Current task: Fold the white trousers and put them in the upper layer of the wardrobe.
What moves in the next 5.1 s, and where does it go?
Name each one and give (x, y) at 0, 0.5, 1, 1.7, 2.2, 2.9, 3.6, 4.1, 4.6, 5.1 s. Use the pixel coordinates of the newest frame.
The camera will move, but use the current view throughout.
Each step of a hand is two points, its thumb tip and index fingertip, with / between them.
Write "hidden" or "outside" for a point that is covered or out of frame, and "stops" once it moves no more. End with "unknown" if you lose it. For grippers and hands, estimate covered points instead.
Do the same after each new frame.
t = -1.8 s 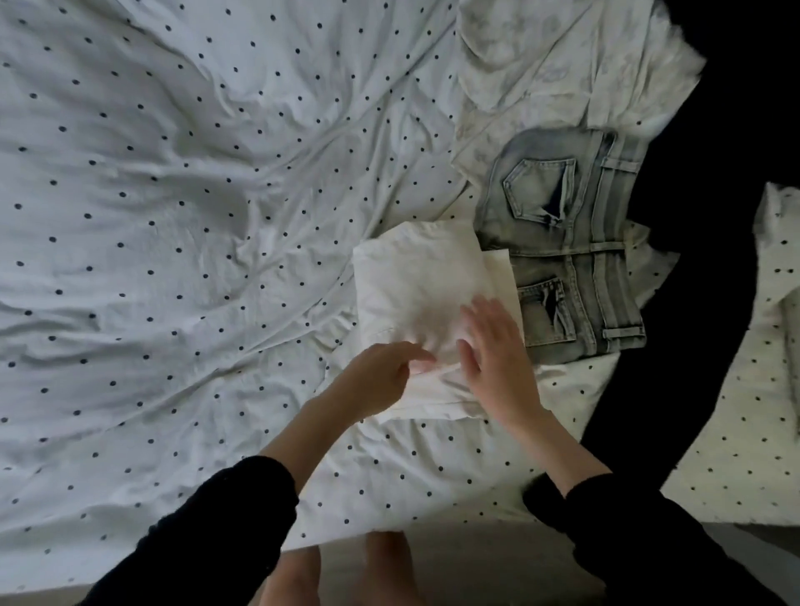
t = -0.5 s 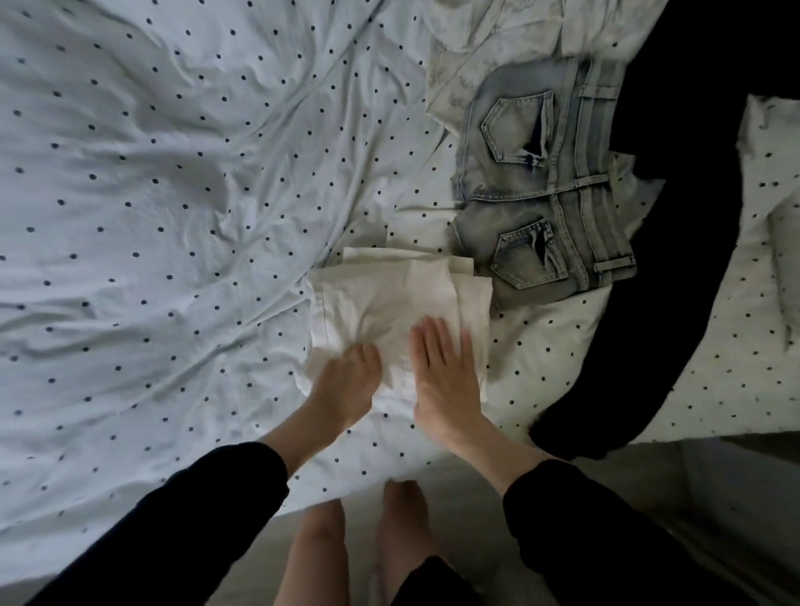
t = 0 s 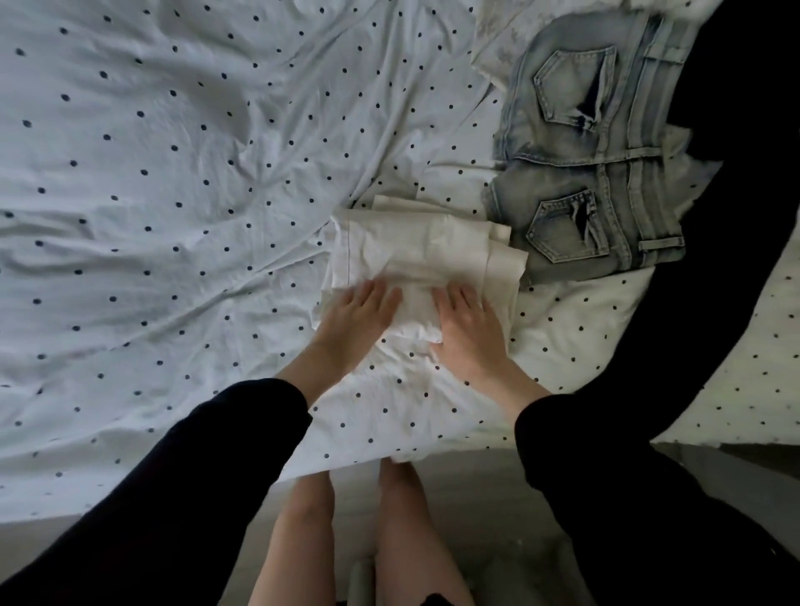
white trousers: (422, 269) (212, 289) hidden hidden hidden hidden hidden hidden hidden hidden
left hand: (359, 320)/(388, 297) (85, 402)/(122, 333) unknown
right hand: (431, 354)/(442, 296) (237, 355)/(226, 294) unknown

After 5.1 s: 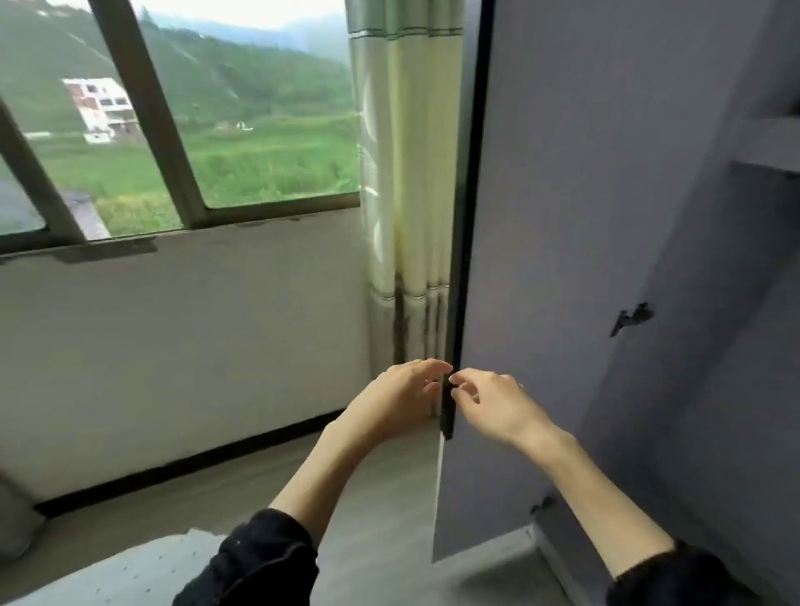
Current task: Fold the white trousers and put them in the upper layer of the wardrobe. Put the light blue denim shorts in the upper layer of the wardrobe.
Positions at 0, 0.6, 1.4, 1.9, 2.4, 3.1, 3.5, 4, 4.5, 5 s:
left hand: (431, 378)/(451, 363) (189, 357)/(191, 343) outside outside outside unknown
right hand: (455, 384)/(446, 376) (224, 336)/(221, 328) outside outside outside unknown

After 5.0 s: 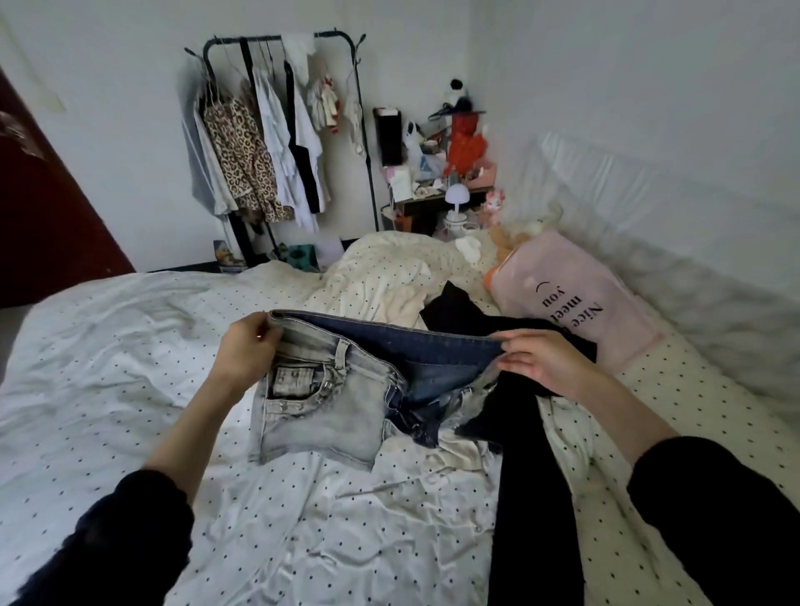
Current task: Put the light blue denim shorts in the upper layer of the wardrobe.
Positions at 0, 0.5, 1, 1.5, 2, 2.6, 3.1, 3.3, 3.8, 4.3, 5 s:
light blue denim shorts: (375, 390) (383, 357) (394, 436) (286, 504) outside hidden hidden hidden hidden outside outside
left hand: (274, 326)/(279, 334) (264, 295)/(264, 312) (368, 360)/(364, 367) (179, 482)/(259, 388) outside unknown
right hand: (503, 350)/(489, 342) (479, 326)/(479, 326) (377, 341)/(373, 359) (271, 448)/(258, 398) outside unknown

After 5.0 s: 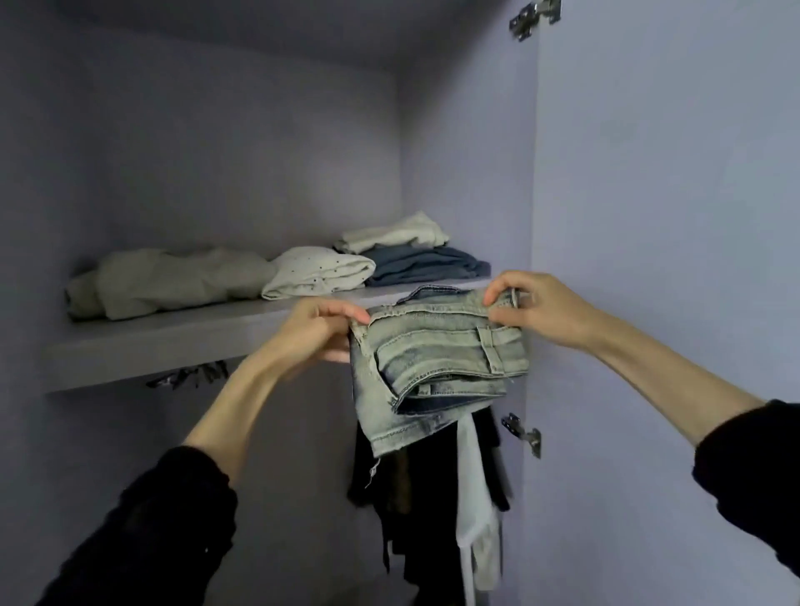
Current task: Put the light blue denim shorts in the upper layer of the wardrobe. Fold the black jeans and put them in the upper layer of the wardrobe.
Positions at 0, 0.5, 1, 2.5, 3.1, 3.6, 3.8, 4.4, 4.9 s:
light blue denim shorts: (435, 365) (413, 225) (407, 243) hidden hidden hidden hidden hidden hidden
left hand: (344, 325)/(369, 324) (382, 187)/(378, 195) (384, 220)/(394, 216) unknown
right hand: (486, 317)/(483, 309) (442, 186)/(434, 166) (424, 223)/(411, 215) unknown

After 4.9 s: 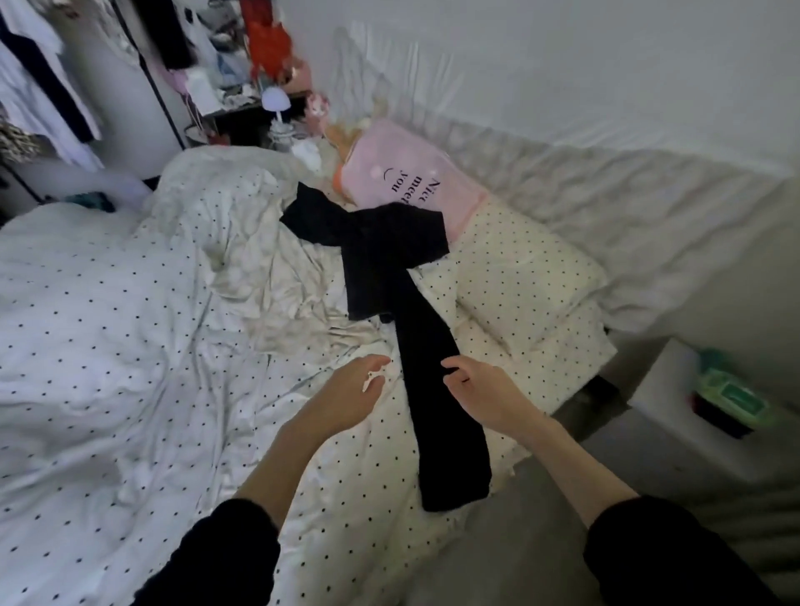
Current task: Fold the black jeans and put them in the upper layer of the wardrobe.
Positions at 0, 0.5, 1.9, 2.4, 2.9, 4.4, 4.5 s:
black jeans: (394, 287) (394, 287) (394, 224) (400, 229) (383, 209) (369, 93) (369, 148)
left hand: (382, 374)/(391, 356) (412, 304)/(404, 296) (438, 228)/(401, 200) (391, 155)/(391, 154) (354, 85)/(355, 92) outside outside
right hand: (445, 373)/(439, 358) (446, 274)/(439, 271) (421, 196)/(424, 191) (423, 181)/(426, 170) (449, 207)/(448, 209) outside outside

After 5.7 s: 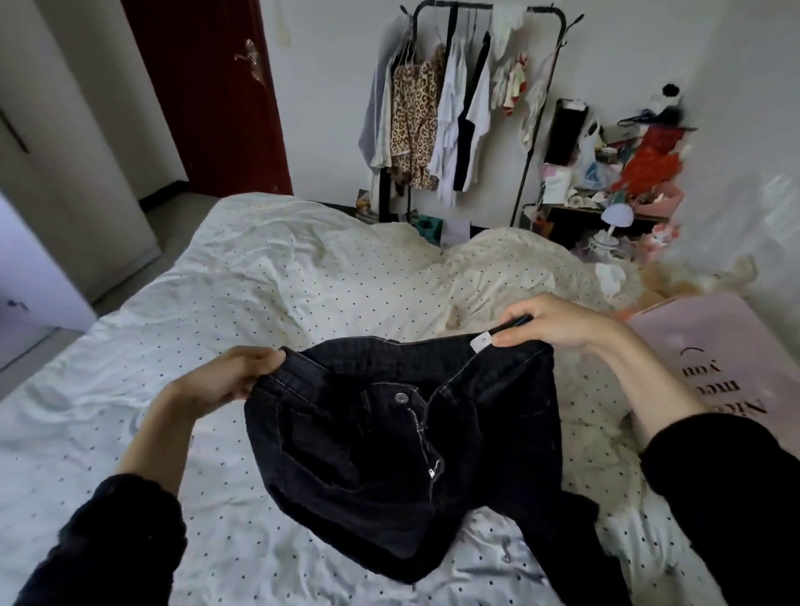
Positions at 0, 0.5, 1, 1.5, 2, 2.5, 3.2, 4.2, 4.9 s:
black jeans: (425, 456) (309, 401) (336, 407) (330, 400) (341, 412) (348, 432) (367, 475) (346, 475) (351, 555)
left hand: (291, 358)/(289, 375) (233, 348)/(233, 332) (287, 361)/(286, 343) (250, 359)/(257, 356) (306, 453)/(313, 427) (319, 555)/(340, 518) (378, 541)/(378, 538) (361, 549)/(354, 558) outside
right hand: (491, 342)/(489, 340) (317, 322)/(322, 306) (306, 379)/(319, 371) (331, 364)/(332, 365) (360, 457)/(360, 451) (414, 550)/(412, 518) (405, 567)/(415, 584) (398, 491)/(399, 488) outside

